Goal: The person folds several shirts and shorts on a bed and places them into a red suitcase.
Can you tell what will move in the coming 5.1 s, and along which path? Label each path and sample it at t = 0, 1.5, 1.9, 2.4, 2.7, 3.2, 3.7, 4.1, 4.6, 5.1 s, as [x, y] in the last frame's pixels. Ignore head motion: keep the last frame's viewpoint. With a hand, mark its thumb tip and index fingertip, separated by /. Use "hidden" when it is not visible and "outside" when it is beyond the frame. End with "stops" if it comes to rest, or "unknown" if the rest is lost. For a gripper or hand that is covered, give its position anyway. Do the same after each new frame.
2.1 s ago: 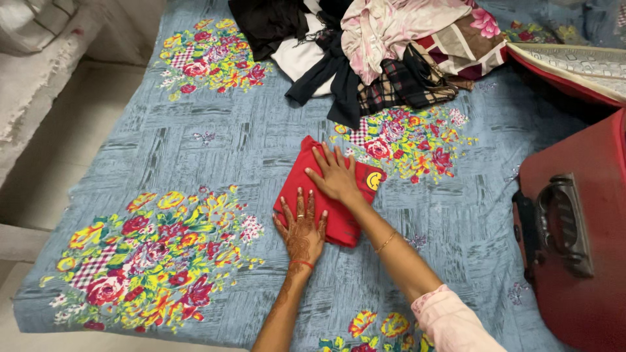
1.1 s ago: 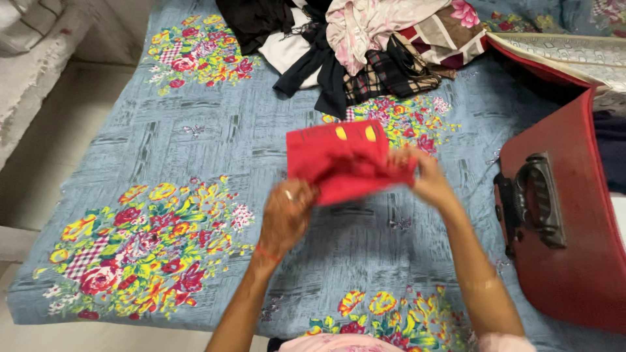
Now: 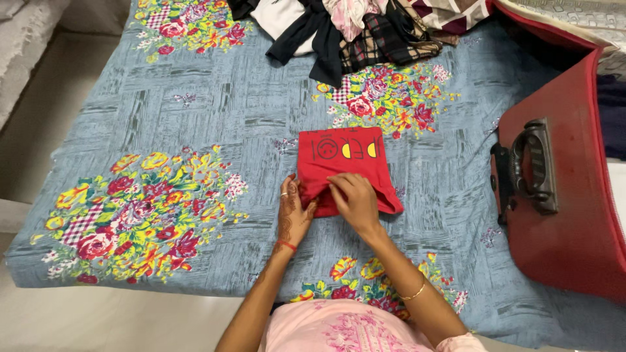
red printed T-shirt: [344, 170] [341, 175] [343, 172] [347, 174] [349, 170] [350, 170] [349, 175] [344, 178] [352, 181] [466, 182]
left hand: [312, 196]/[294, 175] [299, 207]/[303, 204] [297, 210]/[286, 193] [381, 160]/[386, 148] [384, 158]/[386, 141] [384, 145]/[383, 130] [316, 178]/[295, 160] [315, 180]/[305, 158] [321, 184]/[317, 153] [396, 164]/[405, 123]
right hand: [332, 186]/[331, 178] [303, 158]/[297, 144] [333, 172]/[335, 149] [385, 207]/[388, 200] [385, 214]/[389, 194] [382, 211]/[386, 202] [376, 173]/[388, 155] [372, 171]/[369, 152] [378, 178]/[374, 153] [483, 203]/[491, 160]

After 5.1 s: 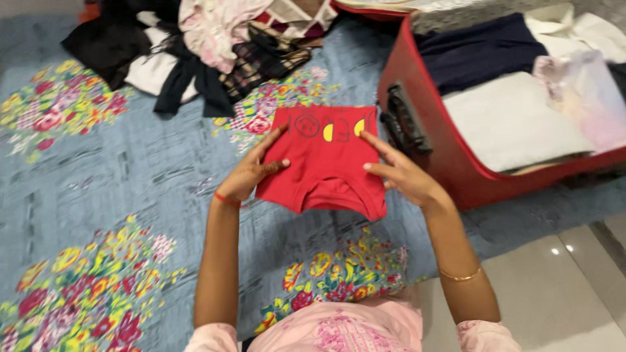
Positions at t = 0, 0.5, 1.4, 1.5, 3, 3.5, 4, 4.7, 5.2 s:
red printed T-shirt: [325, 159] [489, 90] outside outside outside outside hidden hidden hidden
left hand: [290, 165]/[285, 127] [419, 81]/[440, 41] outside/[596, 77] outside/[595, 81] [472, 99]/[479, 64] [324, 99]/[322, 68] [229, 110]/[223, 92] [232, 94]/[214, 69] [233, 98]/[218, 72]
right hand: [367, 170]/[363, 133] [524, 124]/[526, 91] outside outside [510, 91]/[513, 72] [339, 76]/[340, 52] [266, 102]/[262, 84] [235, 80]/[238, 54] [245, 66]/[248, 47]

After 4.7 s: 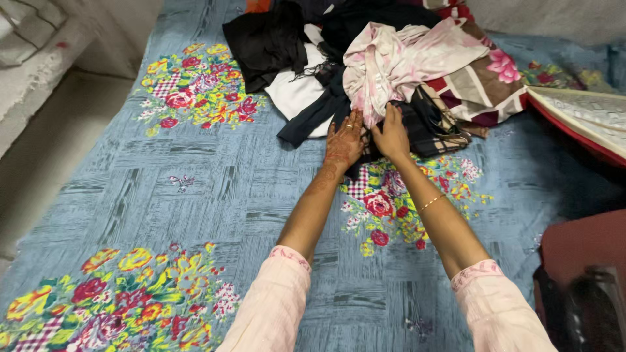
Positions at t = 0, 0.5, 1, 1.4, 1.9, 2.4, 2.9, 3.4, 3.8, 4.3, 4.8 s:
pink and white tie-dye T-shirt: [399, 64] [399, 64] [401, 61] [389, 92] [384, 225] [411, 305] [410, 308] [417, 278] [423, 297] [372, 286] [380, 275]
left hand: [363, 142]/[359, 110] [362, 145]/[361, 115] [362, 144]/[363, 116] [355, 179]/[363, 156] [366, 319]/[378, 297] outside [390, 276]/[390, 265] [379, 197]/[371, 194] [248, 239]/[252, 220] [239, 283]/[221, 241] [301, 249]/[297, 210]
right hand: [373, 127]/[390, 103] [392, 118]/[406, 100] [379, 118]/[378, 108] [367, 179]/[371, 175] [404, 326]/[395, 322] outside outside/[420, 345] [464, 327]/[454, 315] [606, 333]/[613, 309] [407, 339]/[431, 315] [441, 319]/[456, 302]

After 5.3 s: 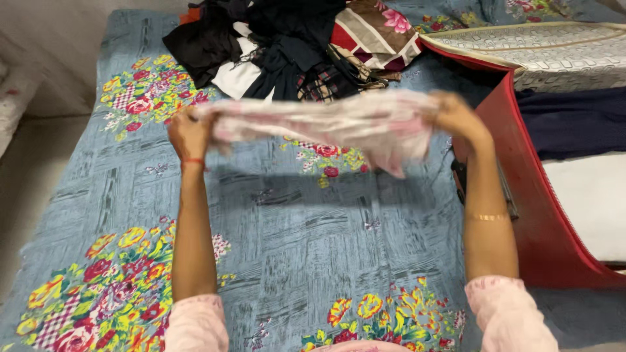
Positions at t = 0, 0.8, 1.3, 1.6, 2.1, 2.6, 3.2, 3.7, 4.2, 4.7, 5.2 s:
pink and white tie-dye T-shirt: [328, 122] [299, 187] [299, 225] [306, 218] [300, 215] [311, 212] [314, 212] [320, 209] [307, 207] [313, 204] [315, 209]
left hand: [214, 113]/[199, 114] [198, 264]/[198, 248] [222, 311]/[214, 301] [287, 226]/[284, 223] [390, 148]/[397, 141] [376, 159]/[379, 148] [395, 165]/[393, 156] [402, 149]/[408, 139] [404, 139]/[415, 131] [403, 163]/[414, 145] [413, 269]/[414, 237]
right hand: [423, 117]/[421, 107] [485, 221]/[472, 215] [459, 290]/[442, 280] [437, 238]/[432, 234] [406, 198]/[414, 197] [427, 191]/[436, 192] [440, 192]/[448, 192] [443, 193]/[451, 193] [441, 192]/[451, 194] [431, 198]/[448, 187] [424, 281]/[425, 252]

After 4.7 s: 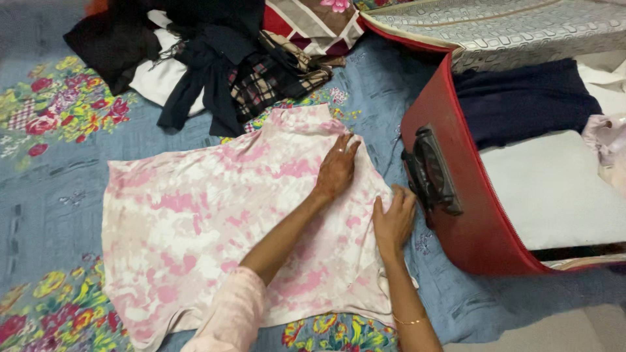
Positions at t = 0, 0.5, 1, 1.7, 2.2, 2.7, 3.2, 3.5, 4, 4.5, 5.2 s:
pink and white tie-dye T-shirt: [249, 220] [249, 226] [246, 236] [244, 228] [244, 229] [238, 227] [234, 212] [234, 215] [240, 211] stops
left hand: [348, 160]/[357, 141] [363, 275]/[363, 240] [363, 327]/[363, 274] [352, 273]/[350, 258] [355, 290]/[336, 242] [314, 236]/[317, 212] [313, 205]/[311, 164] [280, 241]/[271, 207] [206, 291]/[196, 271] [178, 322]/[157, 308] [123, 336]/[115, 312]
right hand: [377, 197]/[393, 185] [373, 288]/[373, 256] [410, 292]/[393, 279] [389, 272]/[385, 244] [374, 256]/[367, 242] [378, 232]/[375, 211] [362, 195]/[364, 169] [331, 215]/[323, 195] [294, 228]/[283, 217] stops

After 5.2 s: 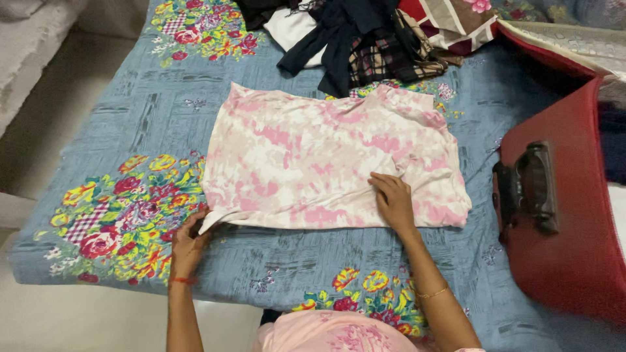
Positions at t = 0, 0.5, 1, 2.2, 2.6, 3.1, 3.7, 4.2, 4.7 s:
pink and white tie-dye T-shirt: [333, 161] [332, 160] [332, 159] [333, 157] [332, 166] [330, 191] [331, 196] stops
left hand: [210, 232]/[210, 211] [201, 190]/[194, 186] [201, 179]/[196, 175] [232, 219]/[246, 191] [216, 223]/[238, 202] [237, 220]/[244, 202] [265, 137]/[257, 117] [261, 134]/[255, 113] [236, 151]/[239, 144]
right hand: [378, 193]/[371, 180] [375, 192]/[369, 180] [380, 181]/[381, 178] [434, 226]/[419, 199] [456, 239]/[436, 211] [440, 236]/[435, 216] [415, 123]/[414, 110] [405, 126]/[402, 111] [430, 149]/[428, 136]

